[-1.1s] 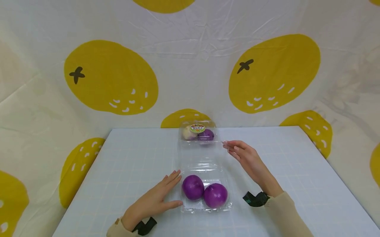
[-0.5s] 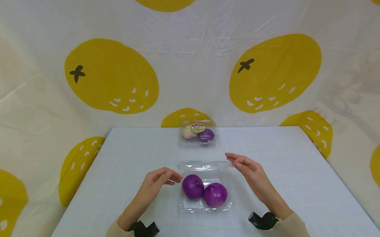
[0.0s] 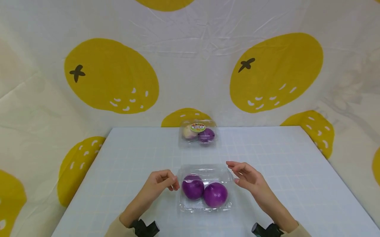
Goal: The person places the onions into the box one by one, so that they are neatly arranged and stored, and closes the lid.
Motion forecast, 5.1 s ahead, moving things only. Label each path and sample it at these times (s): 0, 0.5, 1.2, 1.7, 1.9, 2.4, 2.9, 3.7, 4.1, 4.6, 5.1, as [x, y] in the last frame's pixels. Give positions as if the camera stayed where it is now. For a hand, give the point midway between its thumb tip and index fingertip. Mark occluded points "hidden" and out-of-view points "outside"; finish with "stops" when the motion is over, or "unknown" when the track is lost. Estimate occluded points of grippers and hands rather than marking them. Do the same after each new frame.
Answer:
clear plastic clamshell box with two purple onions: [205, 189] [204, 190] [204, 190] [205, 190] [205, 190] [205, 190] [205, 189] [204, 188] [204, 188] [204, 186] [202, 179]
left hand: [175, 184] [176, 205] [179, 212] [181, 215] [181, 215] [182, 214] [182, 213] [182, 212] [182, 213] [182, 210] [182, 201]
right hand: [234, 177] [232, 190] [231, 203] [232, 213] [232, 213] [232, 213] [231, 213] [231, 212] [231, 212] [230, 210] [227, 201]

